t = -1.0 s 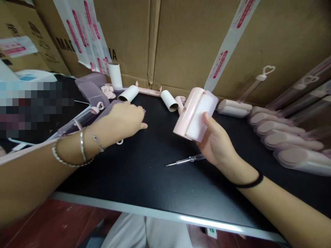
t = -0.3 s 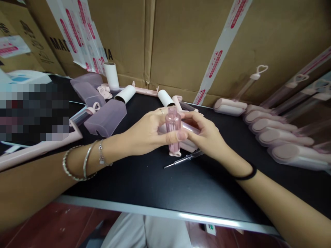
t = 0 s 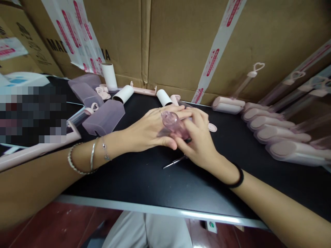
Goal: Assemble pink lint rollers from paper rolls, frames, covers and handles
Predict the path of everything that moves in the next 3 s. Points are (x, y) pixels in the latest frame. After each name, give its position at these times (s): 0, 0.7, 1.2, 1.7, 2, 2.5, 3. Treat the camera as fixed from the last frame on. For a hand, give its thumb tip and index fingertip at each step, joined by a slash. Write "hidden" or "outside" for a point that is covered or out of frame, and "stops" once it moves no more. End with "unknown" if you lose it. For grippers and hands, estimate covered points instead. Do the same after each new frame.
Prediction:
pink lint roller head with paper roll and cover: (173, 123) (158, 110) (164, 101) (158, 115) (157, 116) (158, 120) (159, 122)
translucent pink handle with heart loop: (177, 127) (187, 111) (186, 117) (189, 124) (188, 123) (188, 126) (185, 129)
left hand: (181, 142)/(186, 120) (162, 112)/(159, 111) (156, 96)/(159, 96) (165, 117)/(172, 105) (164, 117)/(172, 104) (168, 122)/(177, 103) (173, 120)/(180, 105)
right hand: (172, 133)/(174, 125) (189, 117)/(189, 115) (188, 123)/(188, 119) (188, 130)/(190, 121) (190, 127)/(190, 123) (190, 130)/(192, 129) (186, 132)/(190, 132)

